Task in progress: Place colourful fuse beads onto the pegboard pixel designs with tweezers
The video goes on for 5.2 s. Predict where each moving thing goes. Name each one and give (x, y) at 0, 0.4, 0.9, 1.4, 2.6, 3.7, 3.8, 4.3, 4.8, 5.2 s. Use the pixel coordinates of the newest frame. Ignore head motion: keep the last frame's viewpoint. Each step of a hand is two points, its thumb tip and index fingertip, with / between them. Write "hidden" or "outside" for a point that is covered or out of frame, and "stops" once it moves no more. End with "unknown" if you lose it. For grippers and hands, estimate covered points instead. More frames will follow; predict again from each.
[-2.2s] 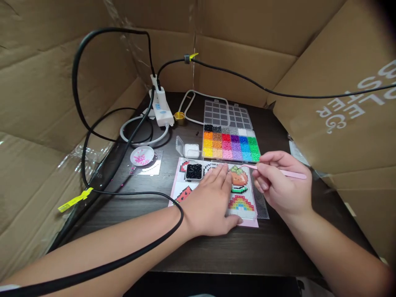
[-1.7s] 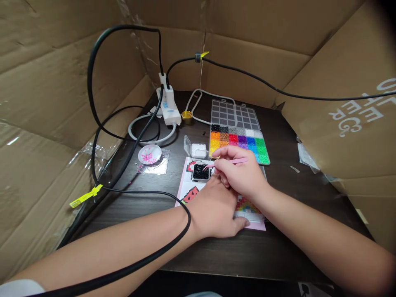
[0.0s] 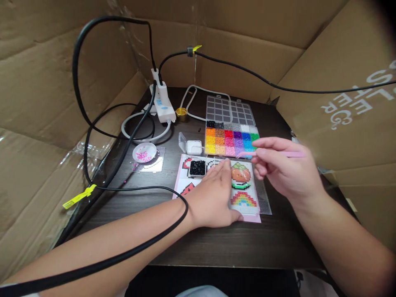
pink tweezers: (269, 154) (267, 190) (256, 191) (250, 189) (266, 159) (294, 165) (291, 172) (280, 170) (274, 179) (272, 182)
left hand: (244, 220)/(234, 160) (236, 216)/(231, 153) (229, 215)/(231, 152) (230, 215)/(230, 154) unknown
right hand: (255, 152)/(254, 147) (254, 194)/(248, 187) (239, 192)/(235, 190) (236, 191)/(233, 187) (248, 159)/(250, 155) (281, 161)/(289, 166) (276, 169)/(286, 171) (264, 165)/(257, 167) (255, 174)/(255, 174) (254, 177)/(254, 177)

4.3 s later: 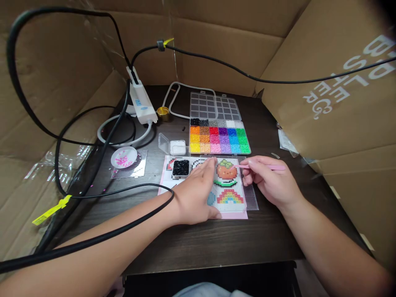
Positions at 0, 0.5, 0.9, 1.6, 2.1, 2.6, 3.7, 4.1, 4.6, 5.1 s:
pink tweezers: (261, 167) (256, 175) (253, 179) (252, 180) (252, 180) (263, 164) (197, 159) (198, 158) (201, 157) (261, 173)
right hand: (246, 163)/(240, 165) (237, 172)/(238, 172) (236, 176)/(236, 176) (235, 176)/(234, 175) (237, 176)/(235, 175) (241, 159)/(242, 155) (190, 161)/(185, 154) (192, 159)/(187, 153) (194, 157)/(191, 151) (244, 166)/(245, 160)

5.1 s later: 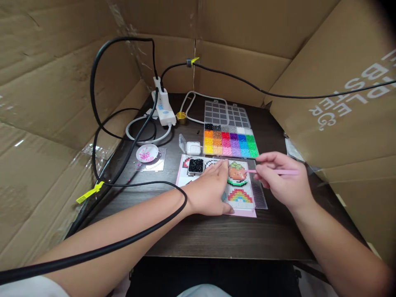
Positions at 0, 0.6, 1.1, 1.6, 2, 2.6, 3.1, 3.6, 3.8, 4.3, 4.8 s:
pink tweezers: (271, 172) (267, 182) (266, 182) (266, 183) (266, 183) (236, 154) (216, 153) (215, 155) (215, 155) (244, 145) (274, 186)
left hand: (234, 215)/(228, 161) (232, 211)/(228, 161) (233, 211)/(231, 162) (233, 211)/(231, 161) (233, 211)/(231, 162) (234, 212)/(236, 167) (233, 215)/(231, 171) (233, 214)/(234, 173) (233, 214)/(234, 173) (234, 214)/(231, 166) (233, 211)/(230, 162)
right hand: (256, 165)/(257, 160) (252, 176)/(252, 174) (251, 176)/(251, 175) (251, 177)/(251, 176) (251, 177)/(251, 176) (226, 152)/(227, 148) (209, 157)/(205, 154) (209, 157)/(205, 157) (209, 157)/(205, 158) (230, 145)/(229, 144) (257, 179)/(257, 178)

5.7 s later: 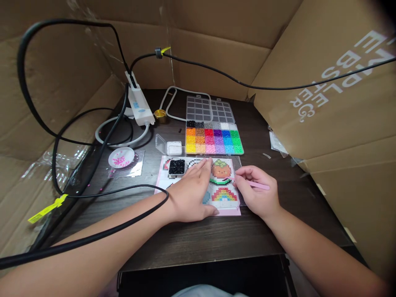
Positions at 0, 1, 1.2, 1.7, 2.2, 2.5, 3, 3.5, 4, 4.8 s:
pink tweezers: (251, 183) (254, 174) (254, 163) (190, 155) (236, 155) (239, 180) (224, 184) (223, 184) (223, 184) (193, 156)
left hand: (217, 212)/(214, 161) (217, 215)/(214, 161) (217, 215)/(212, 161) (217, 216)/(223, 174) (216, 218)/(211, 160) (210, 216)/(210, 154) (209, 215)/(211, 155) (209, 214)/(210, 155) (210, 215)/(212, 155) (209, 217)/(220, 178)
right hand: (235, 176)/(235, 177) (240, 166)/(243, 164) (236, 157)/(239, 153) (182, 159)/(178, 157) (218, 152)/(218, 152) (225, 183)/(222, 176) (213, 187)/(209, 186) (213, 186)/(208, 184) (214, 185)/(211, 183) (180, 156)/(180, 156)

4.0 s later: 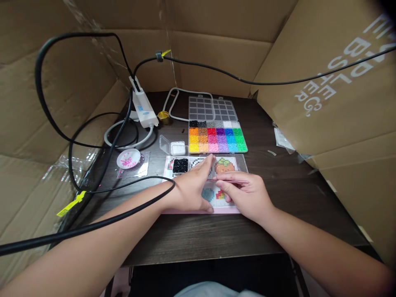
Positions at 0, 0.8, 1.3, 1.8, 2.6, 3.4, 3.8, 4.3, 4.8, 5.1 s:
pink tweezers: (226, 181) (195, 155) (228, 147) (254, 175) (251, 169) (250, 170) (251, 164) (206, 147) (193, 155) (200, 150)
left hand: (214, 212)/(215, 154) (214, 215)/(224, 176) (214, 215)/(217, 159) (214, 212)/(215, 156) (213, 209)/(216, 156) (213, 210)/(215, 156) (214, 211)/(216, 156) (215, 214)/(223, 162) (214, 214)/(218, 172) (214, 214)/(222, 165)
right hand: (217, 183)/(214, 181) (182, 155)/(183, 156) (213, 149)/(215, 147) (243, 173)/(239, 170) (241, 172)/(238, 172) (240, 173)/(236, 172) (243, 166)/(241, 167) (192, 150)/(194, 153) (181, 155)/(182, 159) (188, 149)/(190, 154)

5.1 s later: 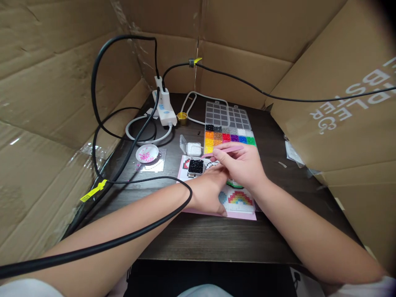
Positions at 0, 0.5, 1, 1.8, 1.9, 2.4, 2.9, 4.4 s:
pink tweezers: (223, 152) (273, 172) (268, 173) (269, 172) (269, 172) (275, 170) (272, 175) (271, 181)
right hand: (212, 150)/(212, 154) (269, 172)/(262, 171) (259, 172)/(254, 174) (262, 171)/(258, 174) (262, 169)/(258, 174) (267, 167)/(263, 172) (261, 169)/(269, 171) (258, 178)/(261, 178)

